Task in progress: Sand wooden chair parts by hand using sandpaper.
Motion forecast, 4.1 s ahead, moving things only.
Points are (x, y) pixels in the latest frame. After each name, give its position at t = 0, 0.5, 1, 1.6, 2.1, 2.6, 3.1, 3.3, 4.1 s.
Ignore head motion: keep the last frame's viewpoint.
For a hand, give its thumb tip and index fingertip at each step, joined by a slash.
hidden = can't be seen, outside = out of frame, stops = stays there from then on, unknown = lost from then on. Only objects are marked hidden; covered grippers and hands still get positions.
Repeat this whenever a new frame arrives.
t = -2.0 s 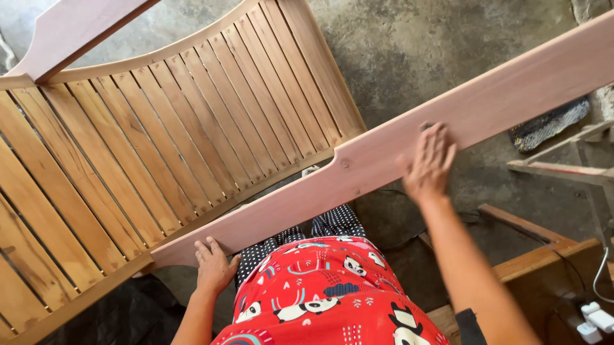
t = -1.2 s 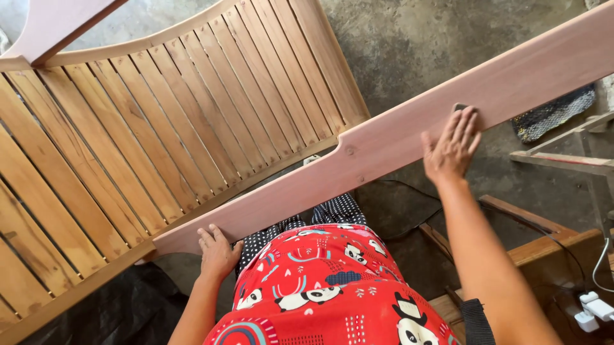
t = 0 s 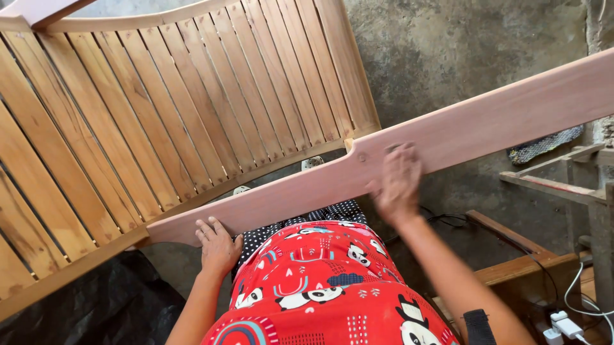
small dark folded sandpaper: (395, 149) (441, 122) (462, 101) (433, 103) (324, 160) (264, 183) (275, 151) (220, 187) hidden
left hand: (241, 236)/(209, 219) (242, 237)/(211, 220) (244, 239)/(213, 220) (244, 239)/(210, 221) (247, 242)/(213, 223) (212, 243)/(179, 225) (213, 248)/(189, 219) (215, 246)/(192, 218) (221, 246)/(193, 219)
right hand: (373, 181)/(397, 151) (400, 147)/(433, 125) (418, 128)/(448, 104) (400, 137)/(424, 107) (324, 193)/(329, 159) (267, 218)/(271, 182) (267, 183)/(274, 154) (237, 205)/(221, 187) (294, 163)/(283, 159)

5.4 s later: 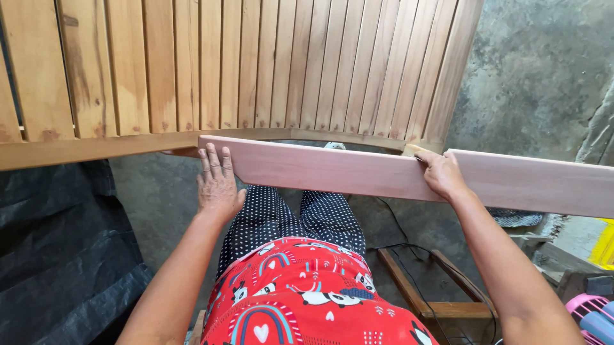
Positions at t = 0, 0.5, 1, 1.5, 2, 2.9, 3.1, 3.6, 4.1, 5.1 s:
small dark folded sandpaper: (421, 160) hidden hidden hidden hidden (305, 170) (414, 205) (367, 199) (413, 189) (461, 187)
left hand: (246, 191)/(222, 148) (246, 189)/(223, 146) (242, 185)/(227, 143) (226, 191)/(219, 149) (212, 200)/(201, 168) (155, 223)/(153, 205) (135, 220)/(134, 200) (143, 191)/(148, 170) (259, 197)/(267, 163) (262, 199)/(256, 157)
right hand: (433, 167)/(420, 156) (365, 154)/(355, 142) (369, 154)/(363, 138) (319, 144)/(311, 138) (243, 136)/(241, 134) (281, 198)/(310, 174) (364, 195)/(400, 197) (330, 206)/(363, 198) (379, 202)/(413, 191) (420, 201)/(456, 191)

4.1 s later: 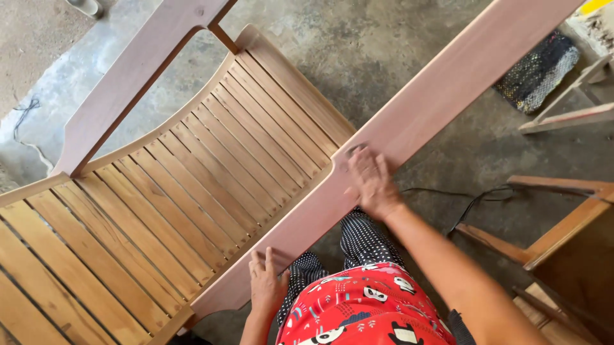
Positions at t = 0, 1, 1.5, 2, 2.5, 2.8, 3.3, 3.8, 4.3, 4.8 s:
small dark folded sandpaper: (356, 150) (381, 106) (486, 49) (421, 100) (344, 169) (427, 102) (417, 108) (339, 157) outside (420, 38)
left hand: (285, 272)/(264, 248) (292, 268)/(258, 251) (293, 268)/(259, 252) (291, 266)/(257, 250) (287, 270)/(251, 254) (288, 272)/(257, 250) (285, 268)/(258, 247) (313, 225)/(289, 207) (316, 207)/(281, 206) (324, 202)/(283, 208)
right hand: (348, 186)/(357, 152) (369, 150)/(379, 114) (437, 82)/(468, 51) (405, 137)/(420, 103) (344, 201)/(350, 166) (393, 139)/(412, 108) (381, 138)/(408, 110) (345, 197)/(338, 164) (457, 29)/outside (430, 78)/(421, 42)

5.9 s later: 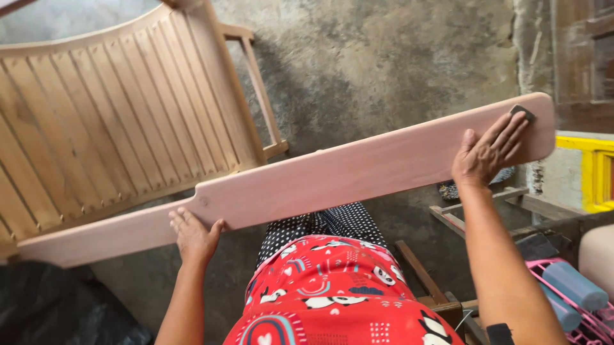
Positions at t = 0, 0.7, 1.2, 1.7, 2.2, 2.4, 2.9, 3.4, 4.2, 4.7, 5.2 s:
small dark folded sandpaper: (522, 114) (304, 145) (219, 189) (237, 179) (253, 169) (251, 167) (225, 173) (198, 181) (295, 154) (483, 101) hidden
left hand: (222, 223)/(176, 211) (226, 229)/(185, 223) (214, 234)/(173, 226) (214, 238)/(167, 228) (211, 240)/(163, 230) (210, 240)/(161, 230) (214, 237)/(167, 227) (220, 228)/(175, 216) (222, 237)/(179, 219) (242, 230)/(213, 211) (337, 196)/(313, 170)
right hand: (463, 129)/(505, 114) (309, 170)/(301, 147) (235, 189)/(221, 184) (280, 158)/(281, 155) (247, 168)/(253, 176) (237, 163)/(247, 175) (217, 201)/(203, 193) (223, 209)/(200, 190) (298, 185)/(295, 155) (457, 125)/(472, 101) (430, 134)/(439, 141)

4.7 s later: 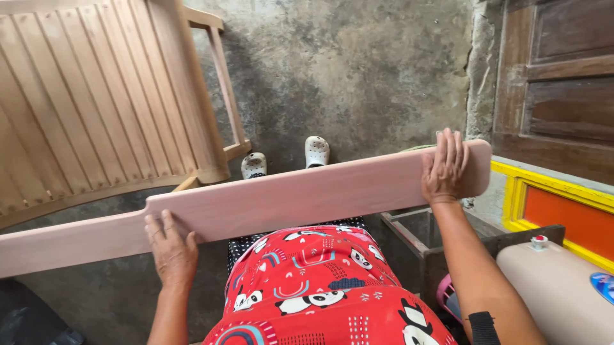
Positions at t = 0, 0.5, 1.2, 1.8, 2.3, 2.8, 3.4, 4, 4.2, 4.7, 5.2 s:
small dark folded sandpaper: (445, 134) hidden hidden hidden hidden (499, 169) (518, 155) (498, 134) (492, 139) (498, 199) (508, 177)
left hand: (195, 233)/(164, 211) (297, 210)/(276, 181) (293, 212)/(271, 182) (292, 210)/(269, 181) (290, 209)/(269, 179) (288, 206)/(267, 176) (286, 204)/(265, 173) (283, 202)/(262, 171) stops
right hand: (419, 154)/(436, 132) (395, 157)/(403, 164) (406, 173)/(405, 155) (440, 162)/(443, 142) (414, 160)/(418, 163) (472, 195)/(496, 169) (486, 176)/(517, 155) (515, 127)/(494, 131) (507, 134)/(489, 137) (513, 180)/(490, 181) (508, 170)/(489, 172)

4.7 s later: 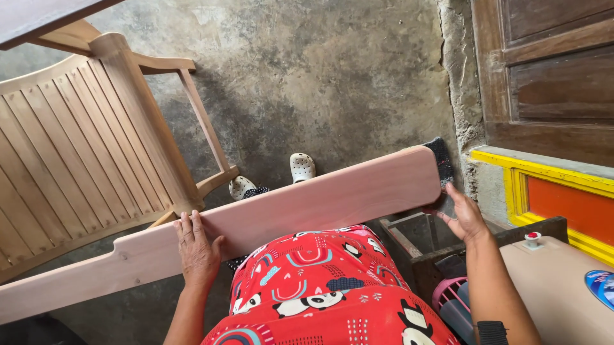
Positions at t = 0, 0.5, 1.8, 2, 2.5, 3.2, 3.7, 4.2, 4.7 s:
small dark folded sandpaper: (439, 201) (446, 177) (440, 156) (442, 194) (431, 179) (413, 157) (390, 149) (366, 141) hidden
left hand: (222, 238)/(193, 213) (223, 238)/(194, 212) (221, 237)/(193, 211) (220, 236)/(193, 208) (217, 230)/(190, 202) (200, 233)/(192, 197) (196, 240)/(198, 204) (190, 220)/(191, 207) (186, 212)/(191, 205)
right hand: (448, 181)/(432, 183) (443, 171)/(429, 174) (439, 159)/(423, 161) (445, 179)/(435, 181) (419, 179)/(441, 167) (372, 169)/(403, 154) (310, 169)/(339, 150) (351, 133)/(387, 126) (347, 139)/(387, 135)

